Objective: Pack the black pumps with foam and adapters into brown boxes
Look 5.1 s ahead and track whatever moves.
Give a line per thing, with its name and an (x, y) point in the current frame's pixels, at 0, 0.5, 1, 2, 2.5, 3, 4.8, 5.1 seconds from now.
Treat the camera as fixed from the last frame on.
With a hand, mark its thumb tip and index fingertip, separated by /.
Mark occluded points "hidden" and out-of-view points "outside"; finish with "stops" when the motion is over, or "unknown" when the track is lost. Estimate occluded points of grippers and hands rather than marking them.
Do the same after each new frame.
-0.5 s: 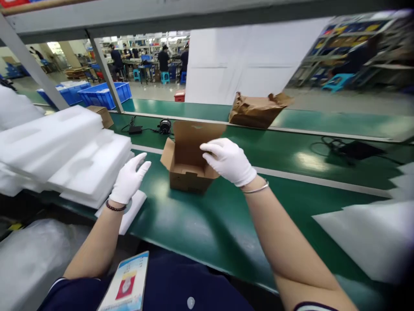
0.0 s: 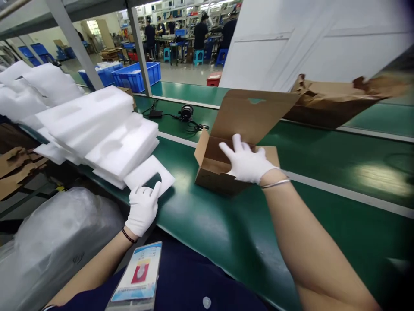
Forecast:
brown cardboard box: (232, 162) (240, 161) (240, 161) (240, 161) (240, 161) (195, 136) (194, 144) (194, 144)
white foam insert with hole: (150, 176) (150, 172) (153, 165) stops
white foam insert with hole: hidden hidden outside (331, 221) hidden hidden (354, 282) (354, 282)
left hand: (152, 198)/(159, 184) (159, 187)/(163, 180) (195, 202)/(203, 191) (268, 253)/(279, 223) unknown
right hand: (221, 171)/(219, 145) (235, 160)/(239, 139) outside (294, 230)/(290, 220) unknown

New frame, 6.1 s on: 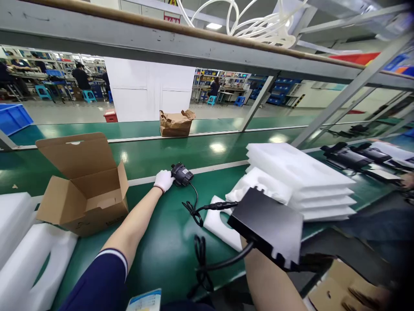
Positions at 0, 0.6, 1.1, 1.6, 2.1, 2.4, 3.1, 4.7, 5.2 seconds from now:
white foam insert with hole: (36, 263) (36, 263) (36, 263) (36, 263) (36, 263) (36, 263) (36, 263) (36, 263) (73, 273)
white foam insert with hole: (221, 222) (221, 222) (221, 224) (189, 236) (138, 256) (135, 273) (136, 238) (133, 259) (135, 260)
black pump with cord: (182, 175) (133, 260) (105, 290) outside outside outside (112, 271) (103, 283) (105, 285)
black power adapter with cable: (267, 225) (199, 204) (194, 194) stops
left hand: (175, 178)/(171, 176) (109, 258)/(109, 253) (97, 271)/(94, 257) (79, 300)/(82, 303) (43, 304)/outside (94, 281)/(95, 292) outside/(123, 278) (67, 306)/(53, 268) (150, 277)/(133, 241)
right hand: (244, 188)/(243, 205) (194, 181)/(197, 184) (210, 221)/(220, 220) unknown

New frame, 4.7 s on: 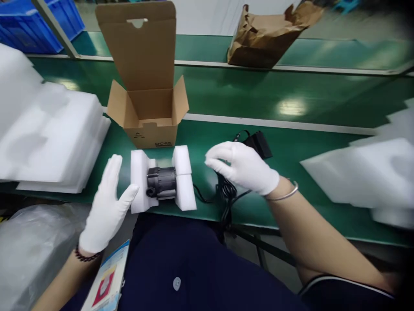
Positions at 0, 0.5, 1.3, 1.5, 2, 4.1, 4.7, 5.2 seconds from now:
white foam insert with hole: (140, 181) (143, 170) (145, 198) (142, 198) (140, 198) (121, 106) (117, 101) (122, 118)
white foam insert with hole: (184, 178) (187, 179) (193, 191) (188, 167) (187, 187) (149, 92) (155, 108) (155, 108)
black pump with cord: (162, 183) (163, 185) (165, 187) (164, 186) (162, 186) (149, 107) (149, 112) (149, 112)
black power adapter with cable: (259, 144) (259, 144) (259, 144) (259, 144) (259, 144) (259, 144) (259, 144) (191, 165)
left hand: (140, 185)/(127, 158) (198, 196)/(186, 165) (191, 145)/(186, 155) (200, 150)/(182, 156) (177, 157)/(177, 150) unknown
right hand: (200, 164)/(202, 167) (239, 193)/(226, 181) (197, 112)/(188, 148) (136, 199)/(158, 184) (180, 151)/(180, 155) (165, 90)/(166, 85) (183, 117)/(185, 113) (207, 195)/(204, 196)

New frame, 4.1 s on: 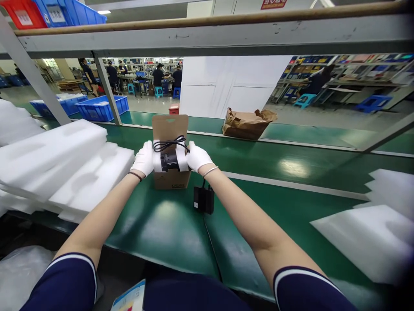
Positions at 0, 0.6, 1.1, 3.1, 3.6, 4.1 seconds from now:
white foam insert with hole: (157, 161) (161, 160) (165, 170) stops
white foam insert with hole: (182, 158) (194, 171) stops
black power adapter with cable: (204, 200) (204, 200) (205, 215) (192, 187) (192, 184) (185, 181)
right hand: (184, 153)/(184, 150) (196, 172)/(197, 168) (219, 249)/(215, 251) (177, 174)/(175, 174) (181, 180)/(175, 177) (195, 191)/(207, 195)

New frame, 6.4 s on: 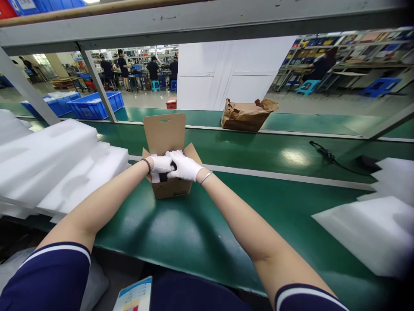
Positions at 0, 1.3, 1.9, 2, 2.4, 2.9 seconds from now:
brown cardboard box: (170, 175) (170, 167) (174, 172) (173, 172) (170, 173) (167, 177)
left hand: (174, 168)/(173, 161) (173, 189)/(172, 174) (162, 176)/(143, 164) (162, 176)/(142, 163) (167, 195)/(158, 183) (167, 196)/(162, 187)
right hand: (169, 176)/(168, 158) (191, 148)/(186, 135) (190, 174)/(180, 165) (185, 182)/(179, 164) (182, 190)/(181, 176) (174, 190)/(177, 188)

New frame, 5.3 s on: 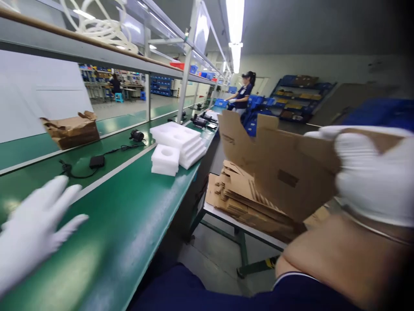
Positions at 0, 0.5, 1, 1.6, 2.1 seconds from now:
brown cardboard box: hidden (82, 232) (62, 269) outside (51, 299)
left hand: (95, 216)/(88, 185) outside/(26, 210) outside outside outside

